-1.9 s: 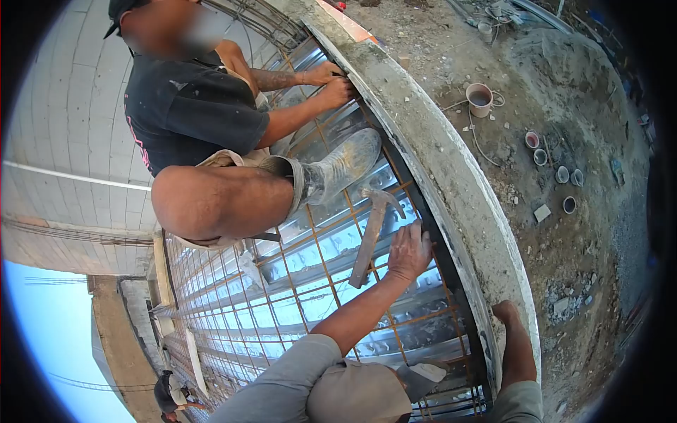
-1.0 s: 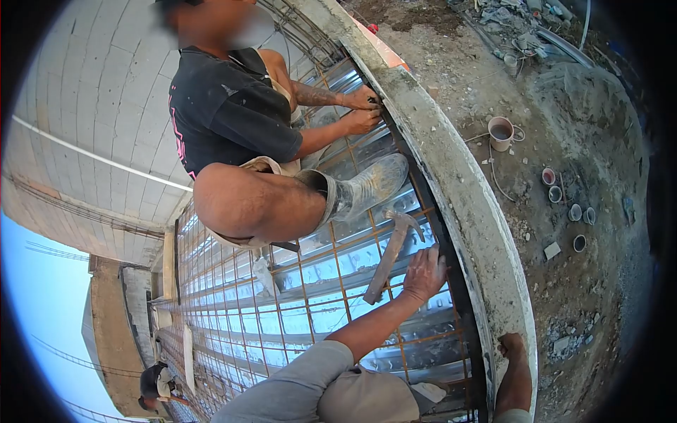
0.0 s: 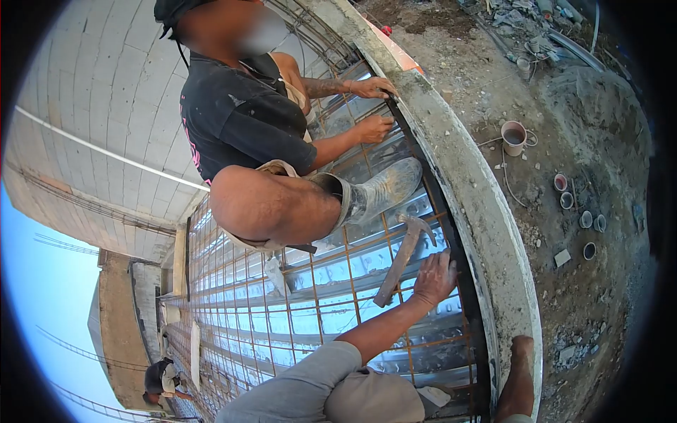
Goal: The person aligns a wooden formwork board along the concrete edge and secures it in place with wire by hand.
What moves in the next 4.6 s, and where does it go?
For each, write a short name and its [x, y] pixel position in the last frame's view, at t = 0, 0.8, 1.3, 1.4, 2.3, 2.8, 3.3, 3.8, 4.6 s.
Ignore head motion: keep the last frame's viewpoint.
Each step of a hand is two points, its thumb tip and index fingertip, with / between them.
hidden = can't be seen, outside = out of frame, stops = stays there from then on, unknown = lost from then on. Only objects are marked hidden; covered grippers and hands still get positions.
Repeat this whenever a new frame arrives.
right hand: [518, 340]/[515, 343] [513, 340]/[508, 338] [505, 337]/[503, 343] [505, 337]/[504, 342] [504, 344]/[508, 340] [504, 344]/[501, 351] [513, 338]/[509, 342] [516, 334]/[512, 336] [515, 334]/[512, 334]

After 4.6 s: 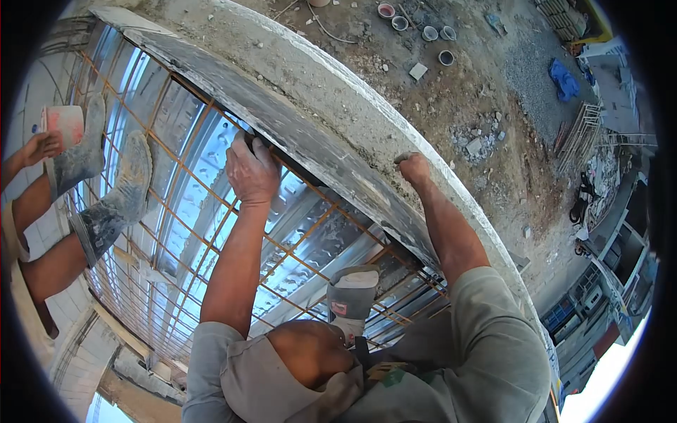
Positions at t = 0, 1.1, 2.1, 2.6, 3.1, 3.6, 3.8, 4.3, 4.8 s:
right hand: [402, 165]/[399, 165] [402, 169]/[395, 167] [393, 177]/[388, 172] [393, 172]/[398, 173] [400, 171]/[402, 174] [409, 176]/[399, 163] [408, 178]/[402, 168] [408, 180]/[409, 177] [403, 178]/[402, 177]

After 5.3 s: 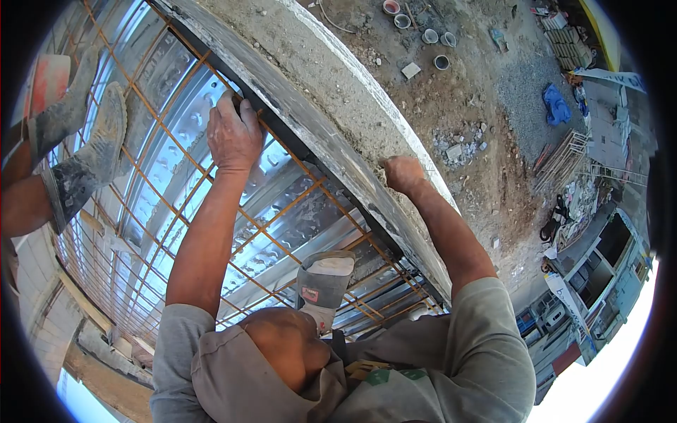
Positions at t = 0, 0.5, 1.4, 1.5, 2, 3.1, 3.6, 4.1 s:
right hand: [390, 172]/[384, 167] [384, 171]/[381, 167] [386, 173]/[380, 165] [385, 171]/[378, 164] [380, 164]/[371, 160] [375, 169]/[378, 168] [386, 166]/[377, 153] [387, 158]/[390, 155]

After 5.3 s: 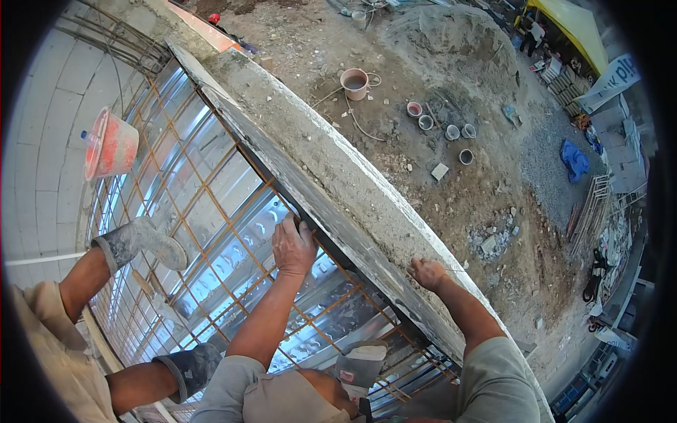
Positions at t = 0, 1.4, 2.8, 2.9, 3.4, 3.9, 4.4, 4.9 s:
right hand: [407, 273]/[414, 265] [417, 270]/[417, 271] [417, 264]/[417, 265] [417, 266]/[416, 267] [413, 277]/[413, 275] [411, 277]/[412, 274] [414, 279]/[413, 276] [410, 282]/[409, 281]

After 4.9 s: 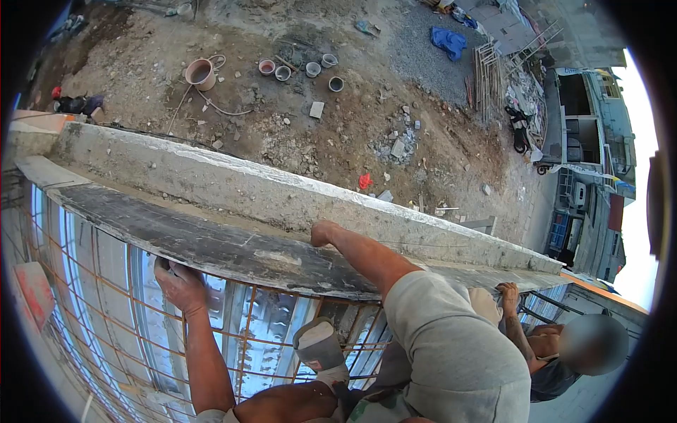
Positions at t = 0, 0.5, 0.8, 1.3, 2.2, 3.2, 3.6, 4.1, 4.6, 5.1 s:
long dark wooden formwork board: [282, 262] [282, 262] [282, 262] [271, 257] [283, 258] [271, 246] stops
thin tie wire: hidden hidden hidden [347, 255] [324, 264] [284, 316] [275, 312] [283, 300] [278, 298] [272, 294]
left hand: [173, 259]/[160, 256] [173, 257]/[160, 256] [173, 259]/[159, 256] [195, 271]/[178, 265] [335, 265]/[322, 259] [286, 322]/[287, 313] [281, 310]/[281, 302] [279, 300]/[280, 300] [276, 297]/[275, 296] [273, 297]/[270, 299]
right hand: [317, 241]/[317, 240] [329, 230]/[327, 228] [336, 228]/[334, 227] [355, 261]/[354, 258] [346, 263]/[345, 253] [307, 355]/[304, 355] [297, 343]/[291, 335] [293, 301]/[293, 290] [283, 298]/[283, 290] [280, 297]/[280, 288]

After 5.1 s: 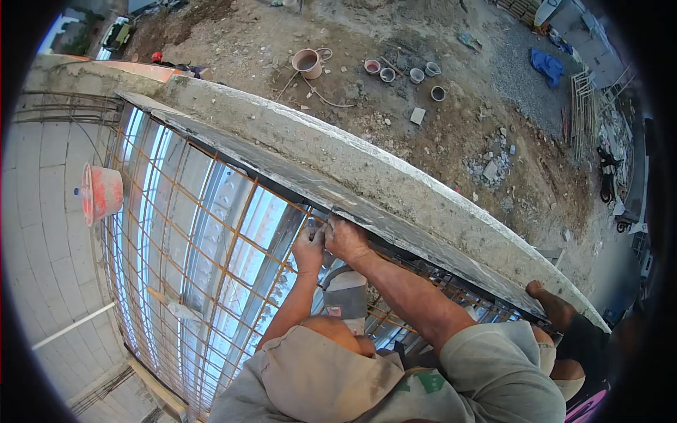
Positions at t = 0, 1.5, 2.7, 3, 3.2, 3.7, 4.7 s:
thin tie wire: [322, 226] [331, 230] [328, 231] [340, 244] [344, 240] hidden hidden
left hand: [321, 229]/[319, 233] [320, 218]/[333, 217] [325, 212]/[332, 214] [324, 213]/[330, 213] [318, 211]/[325, 213] [311, 208]/[316, 202] [321, 219]/[324, 215]
right hand: [327, 229]/[331, 223] [340, 238]/[344, 228] [324, 251]/[328, 246] [350, 260]/[354, 254] [362, 270]/[363, 261] [536, 246]/[531, 245] [519, 263]/[514, 247]

